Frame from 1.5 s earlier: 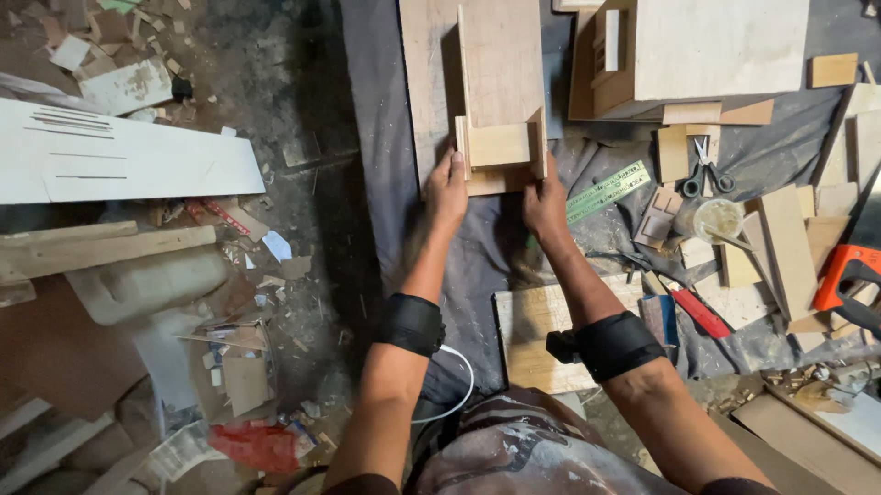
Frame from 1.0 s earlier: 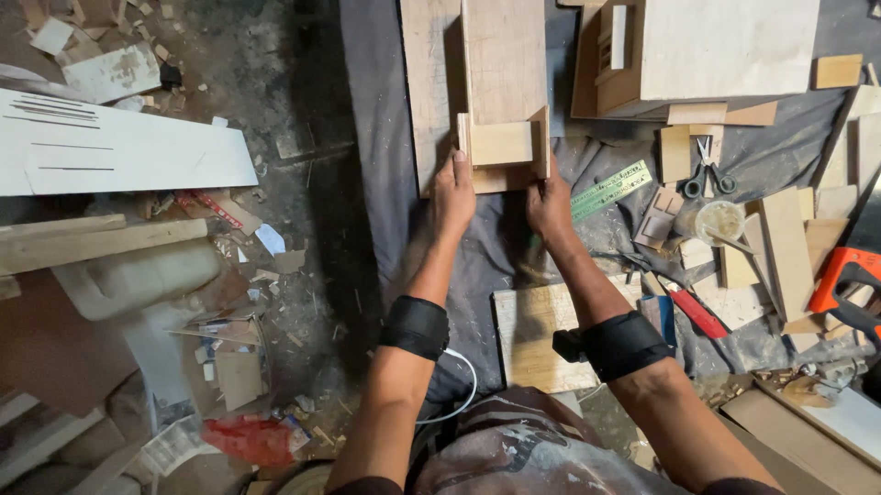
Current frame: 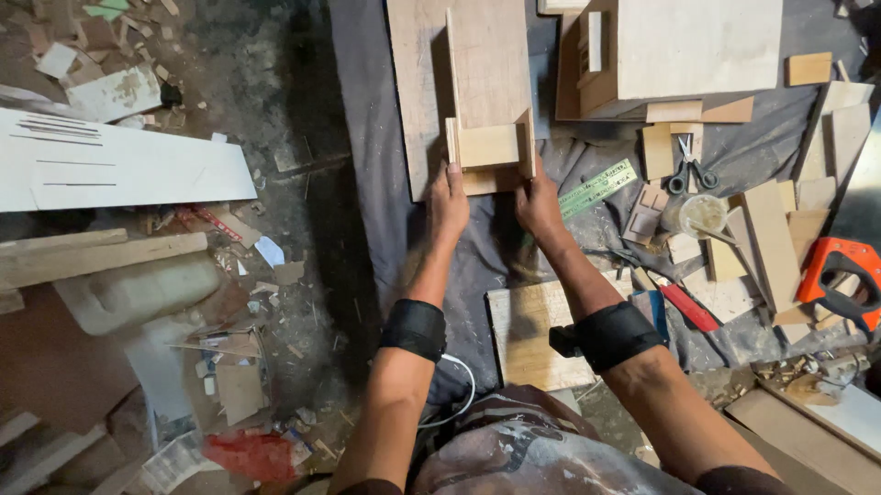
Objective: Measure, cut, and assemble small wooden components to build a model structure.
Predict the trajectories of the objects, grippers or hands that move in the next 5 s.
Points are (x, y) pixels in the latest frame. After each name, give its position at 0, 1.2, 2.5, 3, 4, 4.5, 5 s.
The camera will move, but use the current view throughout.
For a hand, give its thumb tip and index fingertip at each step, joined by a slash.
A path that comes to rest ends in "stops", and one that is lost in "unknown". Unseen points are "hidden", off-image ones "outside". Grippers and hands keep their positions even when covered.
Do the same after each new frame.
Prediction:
pinkish plywood square: (526, 143) (618, 150) stops
long tan plywood strip: (772, 245) (772, 245) (772, 245) (811, 193) (779, 183) (574, 96) (556, 70)
left hand: (452, 164)/(452, 152) (497, 174)/(497, 146) (485, 318)/(479, 318) (471, 365)/(458, 371) (492, 251)/(470, 222) (514, 271)/(465, 230) (515, 274)/(470, 232)
right hand: (523, 182)/(528, 142) (582, 179)/(603, 169) (678, 310)/(677, 301) (786, 239)/(801, 232) (781, 230)/(751, 220) (576, 128)/(564, 115) (555, 116)/(549, 110)

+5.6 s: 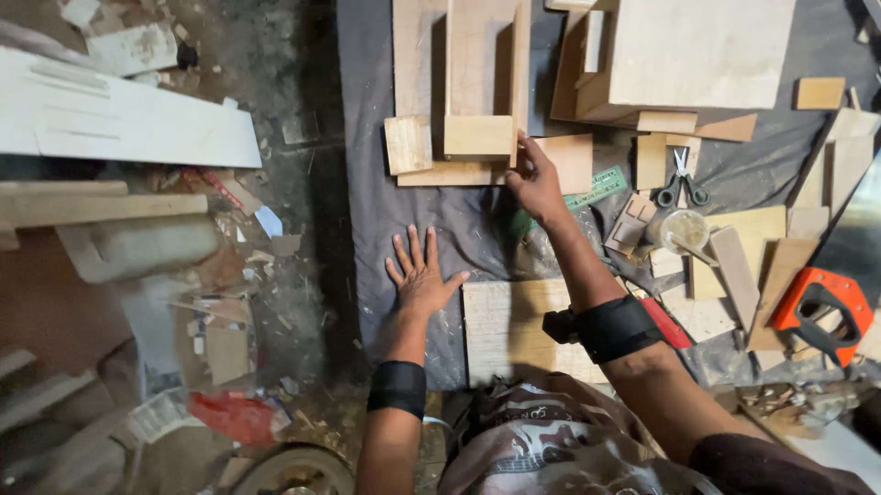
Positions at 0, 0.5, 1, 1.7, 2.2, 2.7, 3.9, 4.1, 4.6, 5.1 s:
right hand: (511, 176)/(517, 132) (504, 170)/(515, 124) (507, 170)/(514, 126) (513, 167)/(520, 123) (510, 165)/(518, 122) (509, 166)/(515, 123) (508, 163)/(517, 120) (505, 162)/(516, 120) stops

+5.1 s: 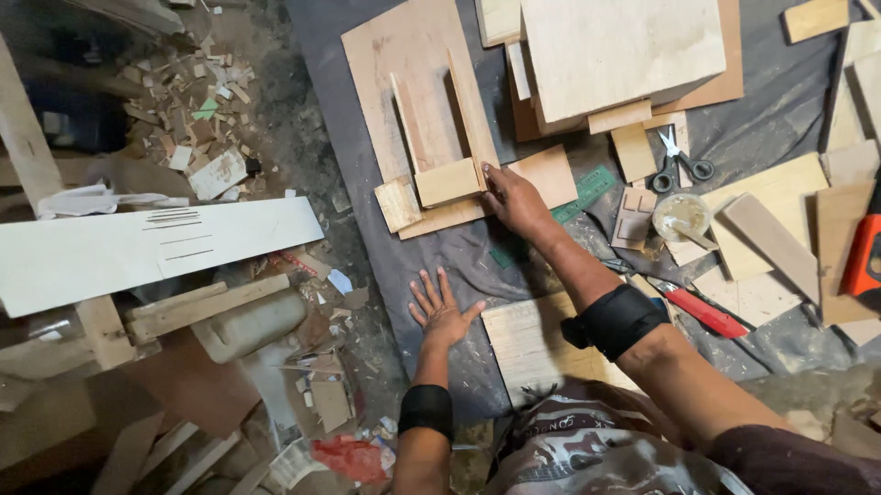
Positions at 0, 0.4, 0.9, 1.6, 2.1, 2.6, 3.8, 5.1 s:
long tan plywood strip: (471, 117) (473, 119) (484, 115) (483, 113) (482, 114) (482, 112) (506, 138) (506, 138)
small brown wooden rectangle: (633, 151) (633, 151) (633, 151) (633, 151) (633, 151) (633, 151) (633, 151) (832, 160)
left hand: (486, 304)/(438, 271) (488, 303)/(441, 267) (487, 305)/(445, 264) (486, 304)/(443, 263) (486, 304)/(445, 263) (487, 303)/(446, 264) (433, 317)/(434, 316) (463, 451)/(454, 449)
right hand: (485, 194)/(486, 163) (490, 198)/(489, 167) (500, 193)/(501, 162) (503, 190)/(502, 164) (506, 187)/(503, 158) (507, 195)/(501, 152) (714, 363)/(727, 361) (814, 179)/(796, 166)

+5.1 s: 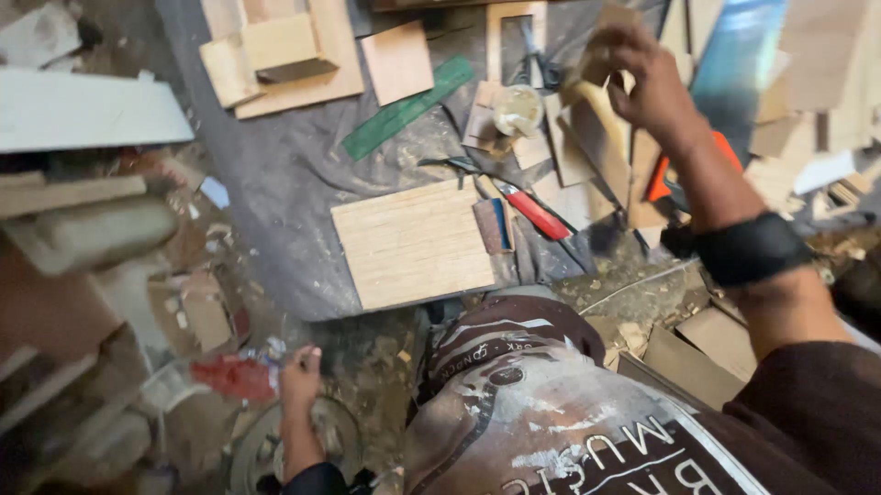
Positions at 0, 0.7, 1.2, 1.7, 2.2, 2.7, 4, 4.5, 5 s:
small brown wooden rectangle: (610, 41) (555, 194) stops
long whitish plywood plank: (677, 34) (677, 34) (677, 34) (677, 34) (677, 34) (677, 34) (691, 69) (684, 57) (687, 47)
short pale wood slat: hidden hidden hidden (732, 194) (802, 133) (817, 140) hidden hidden hidden
left hand: (319, 351)/(314, 350) (370, 250)/(366, 219) (357, 288)/(347, 268) (373, 267)/(362, 240) (380, 280)/(361, 236) (378, 279)/(361, 235) (384, 276)/(365, 230) stops
right hand: (617, 76)/(600, 59) (609, 211)/(618, 187) (561, 208)/(576, 179) (761, 173)/(783, 167) (764, 174)/(805, 168) (739, 170)/(778, 160) (710, 156)/(706, 161) (727, 131)/(711, 120) (726, 119)/(709, 122)

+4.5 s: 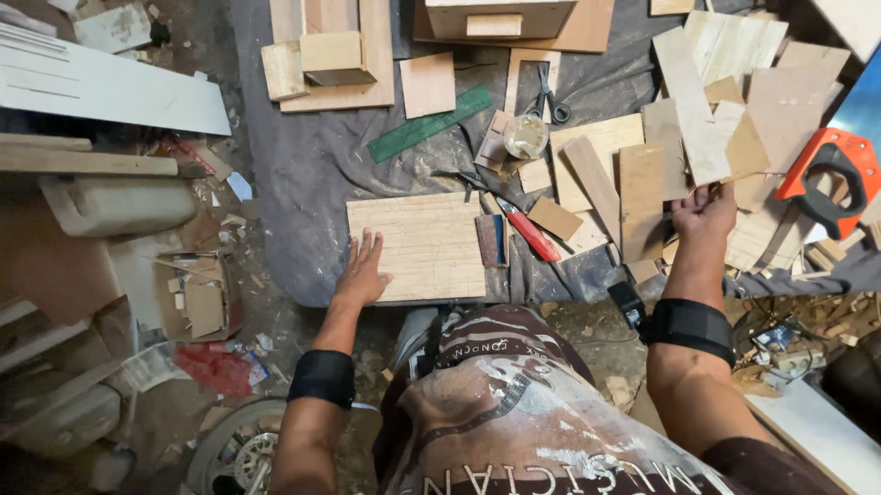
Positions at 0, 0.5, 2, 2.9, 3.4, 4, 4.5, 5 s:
long tan plywood strip: (370, 34) (370, 34) (370, 34) (358, 11) (358, 14) (365, 15) (364, 18) (366, 23)
left hand: (391, 277)/(378, 233) (391, 276)/(378, 231) (296, 155)/(295, 149) (301, 83)/(288, 62) (314, 89)/(307, 77) (313, 83)/(301, 71) (314, 84)/(308, 73) (318, 90)/(310, 67)
right hand: (730, 175)/(716, 165) (731, 164)/(714, 166) (418, 182)/(426, 189) (370, 96)/(375, 65) (366, 80)/(370, 65) (369, 80)/(372, 66) (371, 86)/(374, 79) (366, 106)/(372, 76)

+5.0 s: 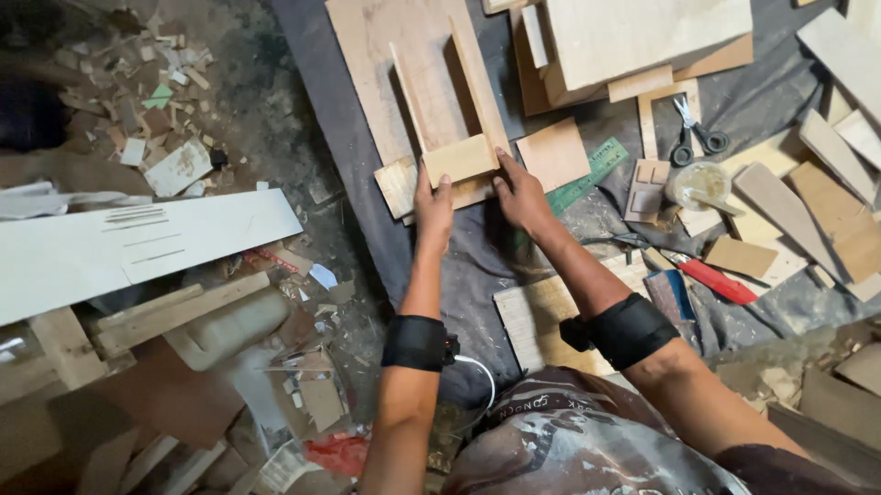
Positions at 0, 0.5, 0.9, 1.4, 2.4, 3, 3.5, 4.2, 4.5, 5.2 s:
small pale plywood square: (396, 186) (396, 186) (396, 186) (396, 186) (396, 186) (396, 186) (396, 186) (396, 186) (396, 186) (442, 202)
long tan plywood strip: (478, 94) (483, 94) (487, 94) (506, 98) stops
left hand: (446, 178)/(428, 154) (451, 178)/(428, 157) (451, 176)/(423, 159) (440, 204)/(420, 185) (489, 340)/(495, 330) (502, 344)/(505, 333) (517, 341)/(515, 335) (503, 343)/(505, 344) (486, 305)/(484, 308) (459, 225)/(431, 199)
right hand: (496, 180)/(499, 148) (498, 187)/(502, 148) (495, 187)/(500, 153) (506, 191)/(514, 162) (557, 310)/(571, 309) (610, 293)/(587, 269) (630, 294)/(615, 268) (619, 296)/(607, 278) (623, 298)/(611, 280) (691, 425)/(693, 408)

